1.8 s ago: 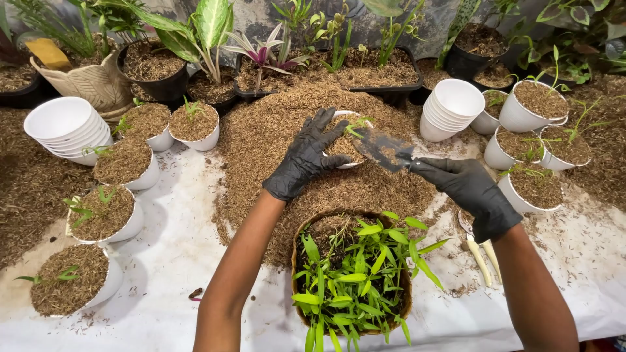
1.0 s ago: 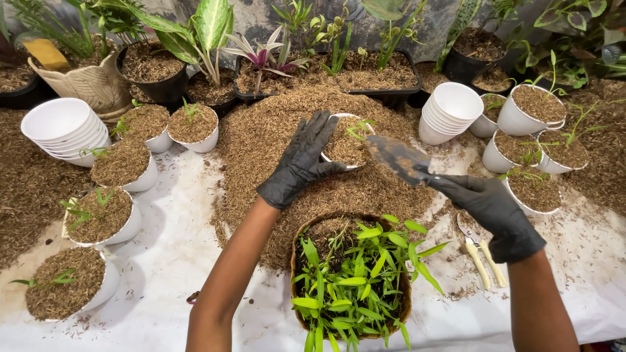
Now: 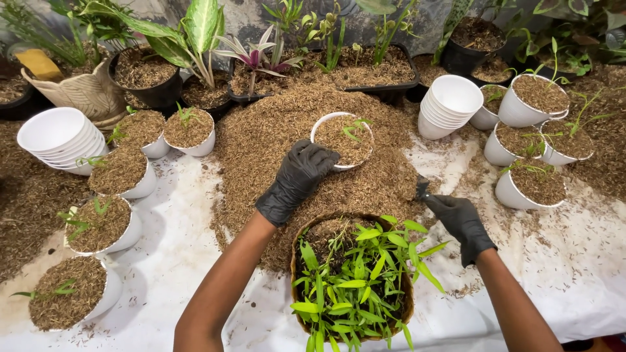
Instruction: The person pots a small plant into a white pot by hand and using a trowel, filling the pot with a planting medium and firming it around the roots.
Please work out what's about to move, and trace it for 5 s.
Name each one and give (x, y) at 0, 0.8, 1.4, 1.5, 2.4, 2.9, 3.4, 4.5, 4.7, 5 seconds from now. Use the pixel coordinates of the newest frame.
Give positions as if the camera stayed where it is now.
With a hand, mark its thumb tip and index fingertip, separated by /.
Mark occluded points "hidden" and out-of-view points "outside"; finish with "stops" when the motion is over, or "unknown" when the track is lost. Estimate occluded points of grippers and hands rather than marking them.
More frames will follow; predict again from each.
metal hand trowel with black handle: (421, 190) (388, 185) (360, 161) (374, 165) (403, 157) (388, 146) (387, 145) (389, 179) (384, 170) (377, 173)
left hand: (336, 166)/(328, 164) (291, 148)/(288, 131) (291, 151)/(291, 134) (302, 157)/(300, 130) (342, 153)/(339, 119) (348, 163)/(343, 127) (342, 164)/(342, 139) (331, 166)/(331, 154) (324, 162)/(325, 148) (317, 156)/(319, 137)
right hand: (422, 198)/(429, 198) (401, 191)/(400, 190) (395, 171)/(388, 183) (406, 180)/(396, 180) (417, 172)/(425, 163) (404, 158)/(412, 150) (402, 160)/(408, 152) (414, 199)/(418, 188) (407, 191)/(410, 178) (404, 193)/(403, 180)

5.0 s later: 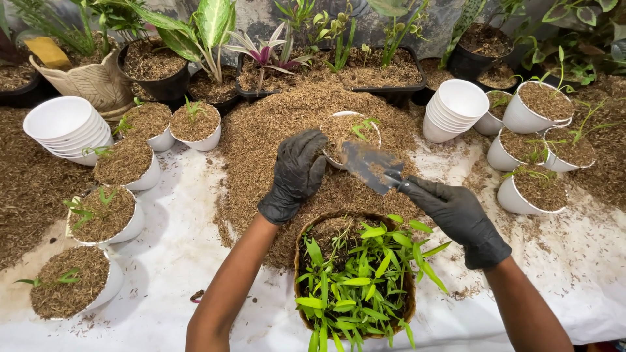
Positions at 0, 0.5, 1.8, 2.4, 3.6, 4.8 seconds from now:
metal hand trowel with black handle: (383, 174) (389, 181) (459, 188) (422, 185) (404, 113) (394, 143)
left hand: (324, 156)/(327, 137) (341, 149)/(344, 121) (334, 145)/(328, 115) (368, 147)/(360, 116) (357, 126)/(356, 95) (360, 125)/(359, 93)
right hand: (410, 195)/(409, 182) (416, 201)/(416, 187) (467, 198)/(473, 198) (423, 198)/(430, 193) (421, 141)/(430, 129) (406, 159)/(410, 148)

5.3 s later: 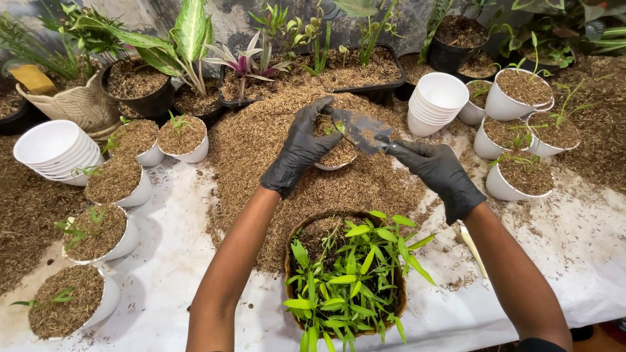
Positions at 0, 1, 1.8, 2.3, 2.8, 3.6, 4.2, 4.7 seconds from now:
metal hand trowel with black handle: (376, 139) (353, 123) (381, 164) (373, 174) (420, 194) (411, 237) stops
left hand: (340, 133)/(330, 97) (315, 121)/(310, 102) (330, 149)/(329, 119) (330, 146)/(328, 116) (322, 167)/(317, 148) (325, 170)/(321, 164) (326, 174)/(320, 173) (324, 167)/(315, 163)
right hand: (389, 151)/(394, 142) (379, 134)/(383, 123) (399, 184)/(402, 177) (401, 195)/(401, 182) (428, 211)/(437, 213) (341, 162)/(347, 161) (349, 170)/(345, 164) (334, 170)/(342, 169)

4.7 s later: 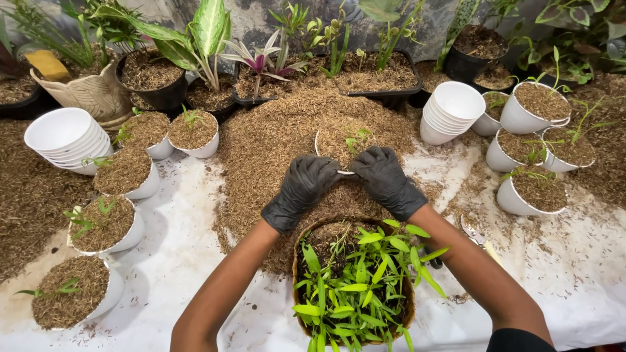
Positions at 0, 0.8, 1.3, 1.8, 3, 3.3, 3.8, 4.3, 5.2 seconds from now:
left hand: (340, 170)/(331, 166) (338, 173)/(336, 163) (346, 177)/(344, 170) (346, 174)/(345, 166) (345, 173)/(337, 166) (351, 175)/(346, 168) (346, 175)/(339, 169) (340, 174)/(336, 165) (350, 163)/(344, 159)

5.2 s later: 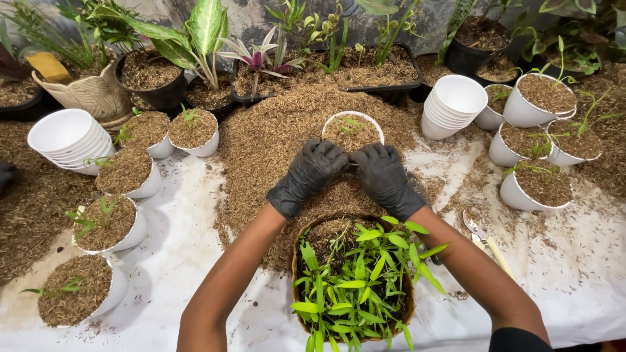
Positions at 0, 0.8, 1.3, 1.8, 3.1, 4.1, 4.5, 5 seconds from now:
left hand: (350, 160)/(344, 156) (341, 166)/(334, 155) (348, 174)/(341, 163) (347, 169)/(342, 161) (340, 167)/(337, 158) (350, 170)/(343, 162) (339, 158)/(334, 155) (338, 163)/(333, 156)

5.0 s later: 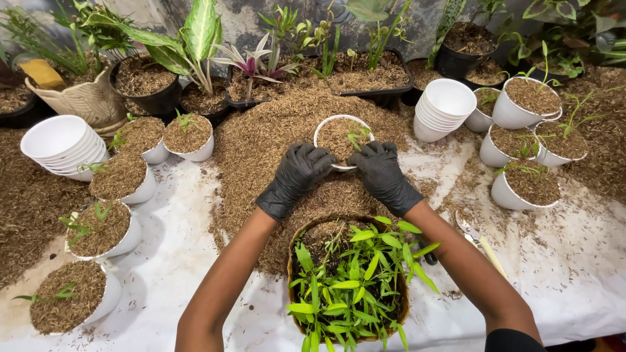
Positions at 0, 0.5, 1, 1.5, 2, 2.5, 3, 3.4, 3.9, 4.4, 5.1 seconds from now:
metal hand trowel with black handle: (422, 241) (422, 241) (422, 241) (422, 241) (410, 216) (419, 193) (395, 168) (400, 173) (369, 122) (362, 128) (345, 131)
left hand: (334, 165)/(329, 158) (329, 163)/(326, 155) (334, 165)/(333, 165) (341, 173)/(336, 166) (328, 164)/(327, 162) (328, 160)/(324, 160) (326, 161)/(323, 169) stops
right hand: (349, 170)/(355, 165) (347, 170)/(352, 167) (350, 165)/(353, 159) (357, 168)/(360, 160) (396, 236)/(408, 236) (423, 203)/(430, 209) (398, 184)/(404, 185) (410, 182)/(414, 186) (387, 149)/(394, 138) (395, 138)/(398, 137) (382, 142)/(385, 142)

